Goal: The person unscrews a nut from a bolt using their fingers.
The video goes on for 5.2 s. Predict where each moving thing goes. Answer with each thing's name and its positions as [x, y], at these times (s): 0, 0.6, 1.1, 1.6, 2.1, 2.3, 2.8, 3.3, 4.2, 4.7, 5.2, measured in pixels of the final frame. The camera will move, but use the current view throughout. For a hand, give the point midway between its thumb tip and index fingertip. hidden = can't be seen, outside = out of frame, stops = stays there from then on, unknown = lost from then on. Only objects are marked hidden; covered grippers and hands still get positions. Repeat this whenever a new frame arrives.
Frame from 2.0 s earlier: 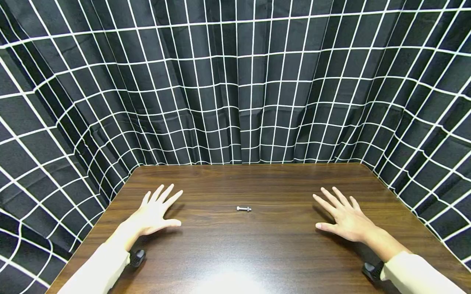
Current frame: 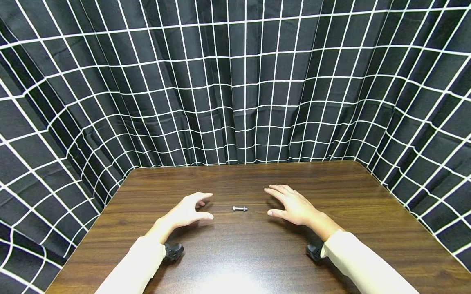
silver metal bolt: [239, 209] [239, 209] [239, 209] [239, 209] [239, 209] [239, 209] [239, 209] [240, 207] [242, 194] [242, 189] [243, 187]
small silver hex nut: [244, 209] [244, 209] [244, 209] [244, 209] [245, 209] [245, 209] [245, 209] [246, 207] [248, 194] [248, 189] [249, 187]
left hand: [216, 206] [226, 204] [235, 201] [241, 203] [241, 208] [240, 207] [240, 208] [241, 206] [242, 194] [242, 189] [243, 188]
right hand: [271, 201] [263, 198] [259, 198] [254, 203] [251, 208] [251, 209] [250, 210] [251, 207] [254, 194] [254, 188] [256, 188]

